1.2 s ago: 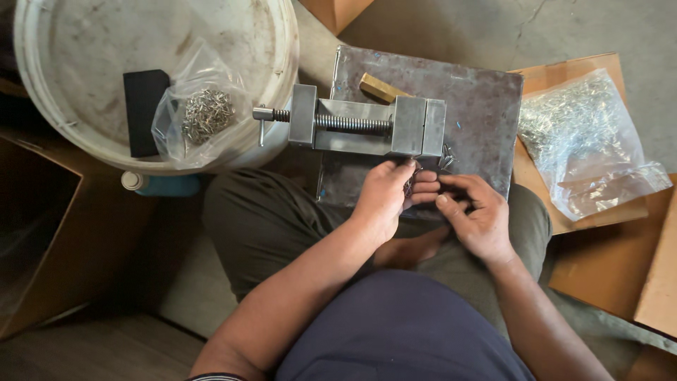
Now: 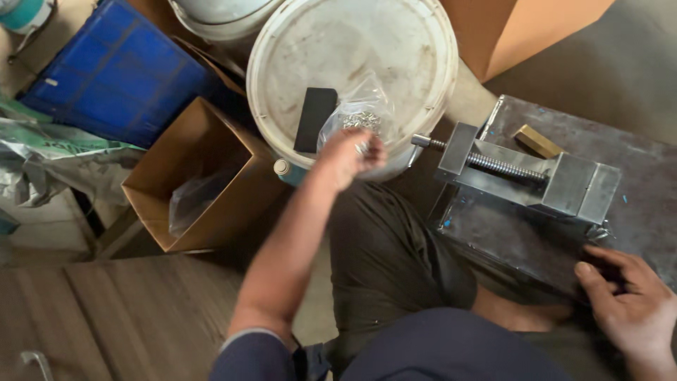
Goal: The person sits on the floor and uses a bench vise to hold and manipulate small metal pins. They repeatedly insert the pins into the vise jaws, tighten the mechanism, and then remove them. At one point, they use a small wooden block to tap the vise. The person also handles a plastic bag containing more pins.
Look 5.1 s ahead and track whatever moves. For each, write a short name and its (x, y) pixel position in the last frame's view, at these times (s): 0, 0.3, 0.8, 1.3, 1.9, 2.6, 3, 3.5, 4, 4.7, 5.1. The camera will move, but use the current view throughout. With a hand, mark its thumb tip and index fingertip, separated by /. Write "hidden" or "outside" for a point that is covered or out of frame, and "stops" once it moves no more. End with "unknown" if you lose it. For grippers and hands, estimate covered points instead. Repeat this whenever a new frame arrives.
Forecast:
small clear plastic bag of pins: (358, 116) (358, 116) (358, 116) (342, 129) (340, 121) (358, 121) stops
left hand: (369, 133)/(376, 140) (348, 120)/(349, 124) (349, 123)/(345, 125) (400, 126)/(387, 130) (393, 107)/(389, 110) (398, 132)/(386, 128) (458, 290)/(438, 291) (578, 368)/(567, 337) outside/(583, 368) (377, 197)/(380, 193) (381, 134)/(395, 146)
right hand: (581, 264)/(593, 253) (575, 263)/(587, 252) (575, 263)/(588, 253) (584, 257)/(597, 251) (575, 264)/(587, 260) (568, 261)/(579, 255) (593, 290)/(600, 282) outside outside (656, 232)/(663, 215) (597, 246)/(596, 224)

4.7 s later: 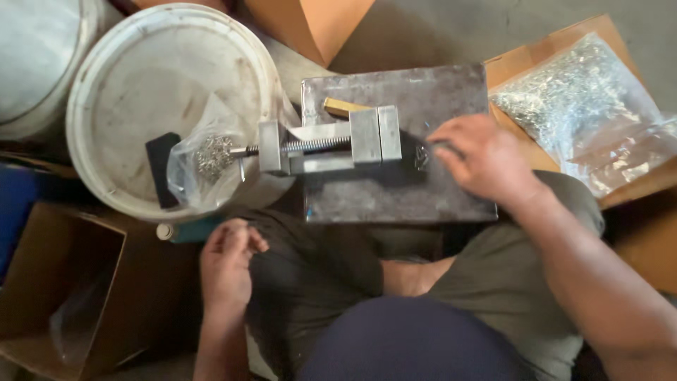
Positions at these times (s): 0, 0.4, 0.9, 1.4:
steel vise screw handle: (239, 156) (248, 170) (241, 174) (249, 169)
left hand: (244, 230)/(249, 225) (235, 176)/(254, 179) (252, 194)/(251, 185) (234, 164)/(253, 161)
right hand: (440, 157)/(437, 143) (424, 183)/(414, 168) (436, 157)/(432, 149) (429, 176)/(424, 152)

